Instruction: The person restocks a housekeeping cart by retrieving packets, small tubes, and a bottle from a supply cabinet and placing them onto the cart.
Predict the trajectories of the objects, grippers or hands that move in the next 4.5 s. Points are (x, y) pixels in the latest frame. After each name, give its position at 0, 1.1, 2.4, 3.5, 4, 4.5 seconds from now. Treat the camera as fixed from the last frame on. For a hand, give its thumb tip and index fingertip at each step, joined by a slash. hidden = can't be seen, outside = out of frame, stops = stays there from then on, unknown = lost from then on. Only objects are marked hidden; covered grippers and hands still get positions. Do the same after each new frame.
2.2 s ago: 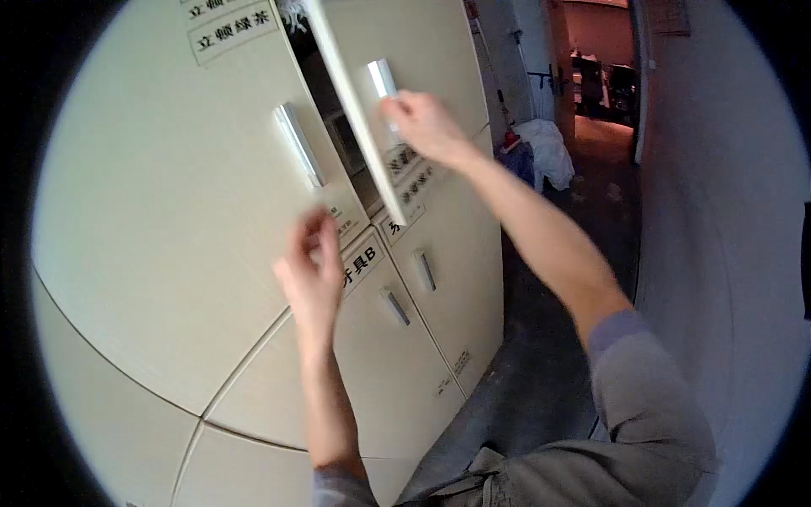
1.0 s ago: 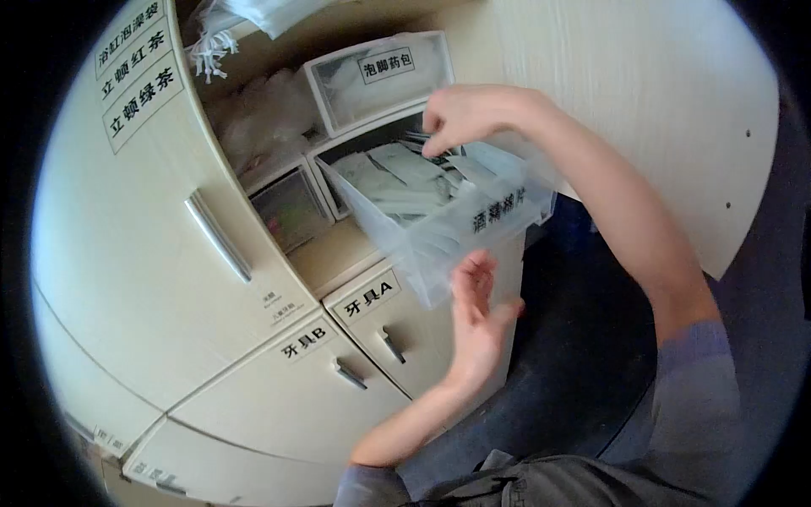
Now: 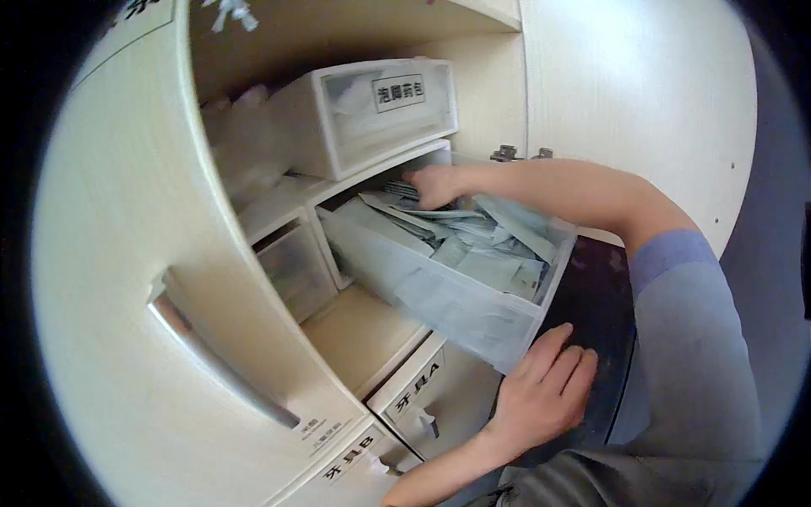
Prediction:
stack of pale green packets: (403, 190) (525, 153) (626, 371) (614, 402) (622, 396) hidden
loose bunch of pale green packets: hidden hidden (457, 217) (495, 268) (473, 238) (460, 239)
left hand: (576, 374)/(592, 353) (643, 227)/(584, 185) (626, 373)/(616, 333) (606, 403)/(600, 367) (610, 397)/(608, 362) unknown
right hand: (423, 214)/(401, 183) (594, 151)/(568, 137) (482, 223)/(451, 216) (479, 296)/(453, 288) (508, 264)/(472, 254) (480, 286)/(452, 287)

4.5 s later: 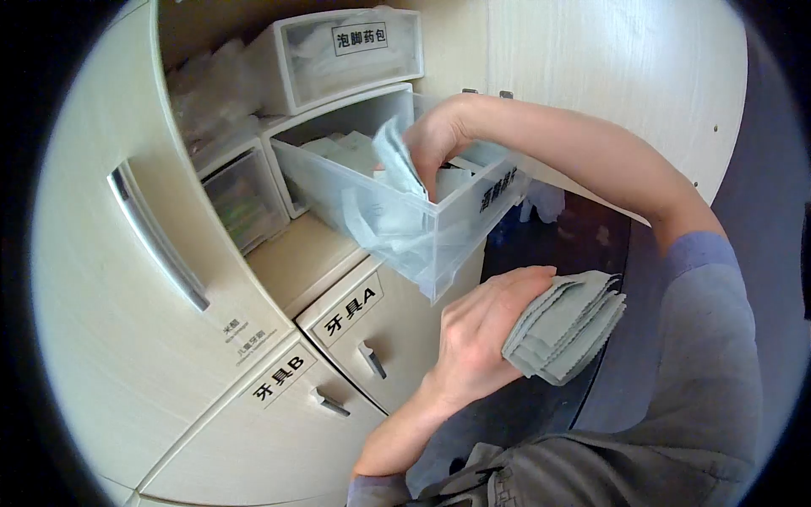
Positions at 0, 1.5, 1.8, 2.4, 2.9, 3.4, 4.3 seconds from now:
cream upper cabinet door: (615, 76) (483, 85) (496, 135) hidden hidden hidden hidden
stack of pale green packets: hidden hidden (553, 294) (591, 232) (598, 197) (603, 160) (614, 138)
loose bunch of pale green packets: (399, 165) (588, 245) (540, 238) (615, 237) (618, 186) (621, 157) (619, 141)
right hand: (417, 211)/(392, 213) (593, 228)/(579, 202) (553, 247)/(544, 238) (611, 232)/(607, 233) (620, 181)/(617, 185) (624, 157)/(624, 157) (620, 138)/(621, 139)

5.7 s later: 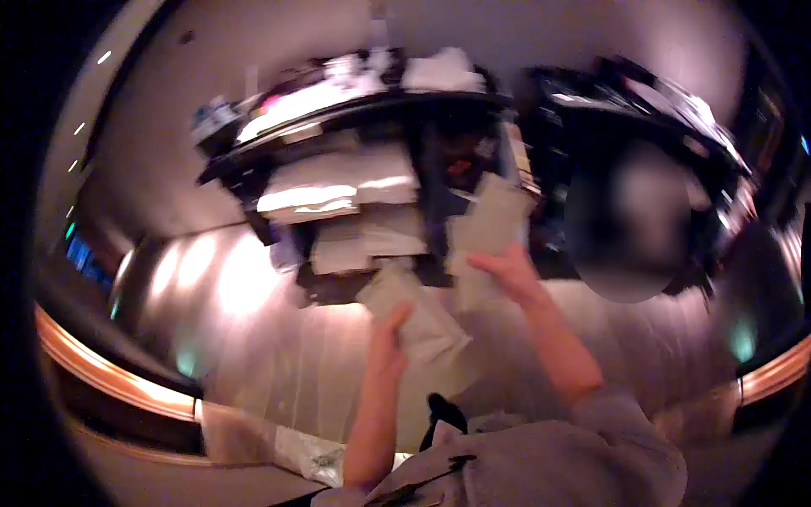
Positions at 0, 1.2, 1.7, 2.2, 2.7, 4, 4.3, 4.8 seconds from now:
stack of pale green packets: (412, 314) (318, 103) (306, 103) (307, 95) (317, 86) (317, 86) (336, 91) (358, 74)
loose bunch of pale green packets: (488, 238) (326, 106) (307, 102) (308, 95) (317, 85) (317, 85) (336, 90) (358, 75)
left hand: (401, 308)/(399, 295) (292, 94)/(290, 91) (270, 104)/(280, 98) (262, 123)/(264, 116) (263, 125)/(267, 118) (256, 124)/(258, 114) (285, 109)/(288, 103) (354, 95)/(357, 86)
right hand: (468, 261)/(466, 242) (293, 105)/(297, 98) (270, 97)/(273, 92) (276, 94)/(279, 79) (258, 125)/(255, 121) (315, 91)/(320, 76) (338, 101)/(341, 88) (347, 90)/(365, 83)

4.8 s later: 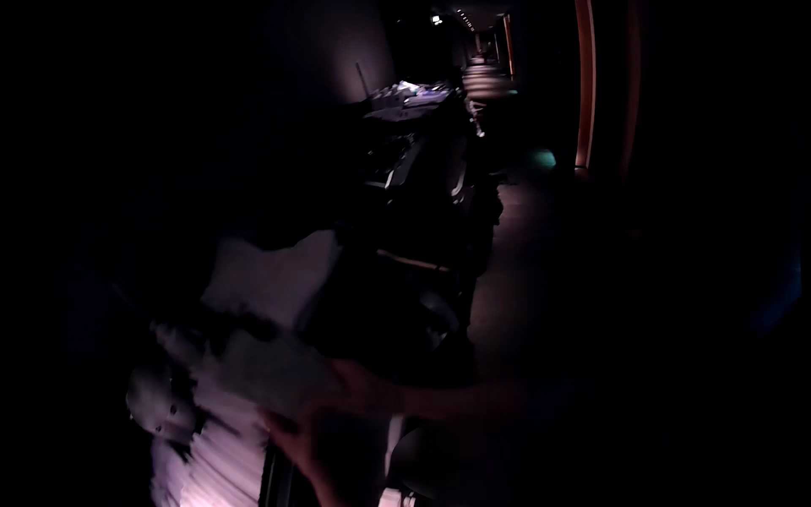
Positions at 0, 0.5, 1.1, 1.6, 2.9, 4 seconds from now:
stack of pale green packets: (272, 368) (540, 322) (513, 176) (492, 108) hidden hidden
loose bunch of pale green packets: (276, 368) (543, 322) (514, 176) (493, 108) hidden hidden
left hand: (303, 404)/(258, 392) (537, 326)/(536, 322) (519, 175)/(515, 175) (501, 109)/(490, 106) (426, 110)/(420, 107) (423, 114)/(417, 112)
right hand: (314, 406)/(296, 366) (545, 274)/(522, 287) (515, 182)/(520, 176) (496, 114)/(492, 108) (436, 106)/(422, 104) (431, 116)/(420, 112)

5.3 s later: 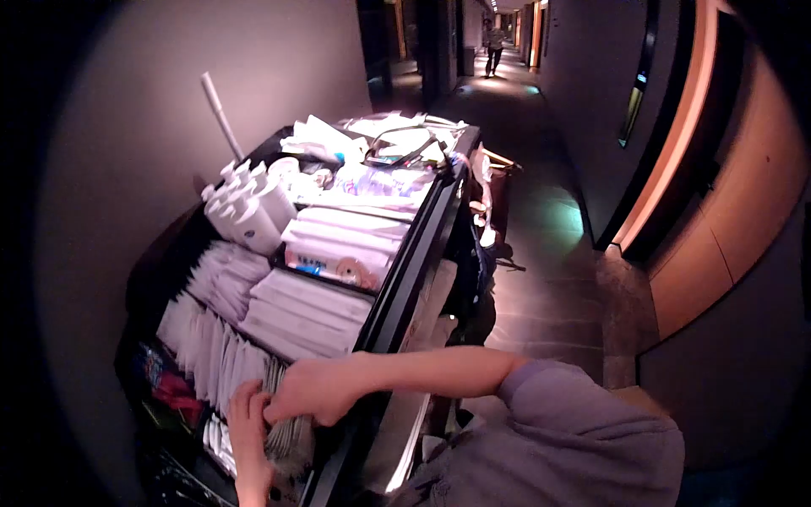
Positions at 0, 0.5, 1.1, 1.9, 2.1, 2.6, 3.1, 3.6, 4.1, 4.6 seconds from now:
stack of pale green packets: (289, 437) (285, 425) (275, 425) (277, 430) (282, 423) (272, 424) (275, 396) (269, 397) (268, 385) (255, 390)
loose bunch of pale green packets: (291, 437) (285, 422) (275, 422) (276, 426) (281, 420) (271, 421) (273, 392) (268, 395) (267, 382) (254, 387)
left hand: (270, 423)/(266, 398) (276, 431)/(258, 394) (345, 441)/(309, 419) (359, 442)/(324, 410) (326, 467)/(298, 447) (292, 451)/(268, 423) (301, 433)/(297, 417) (296, 436)/(290, 423) (297, 435)/(287, 401) (295, 440)/(276, 395)
right hand: (317, 418)/(290, 414) (300, 408)/(263, 404) (298, 396)/(271, 393) (301, 405)/(272, 408) (310, 403)/(284, 406) (306, 418)/(277, 408) (332, 386)/(332, 386) (307, 388)/(307, 385) (325, 400)/(326, 400) (325, 396)/(319, 397)

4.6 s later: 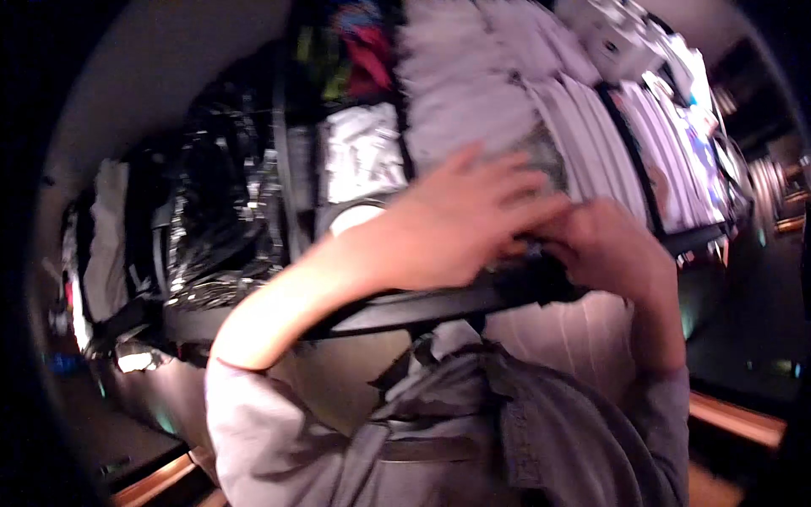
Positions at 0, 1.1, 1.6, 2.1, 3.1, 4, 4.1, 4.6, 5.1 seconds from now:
left hand: (495, 244)/(560, 196) (436, 486)/(435, 479) outside outside outside outside outside outside unknown
right hand: (562, 243)/(552, 236) outside outside outside outside outside outside unknown

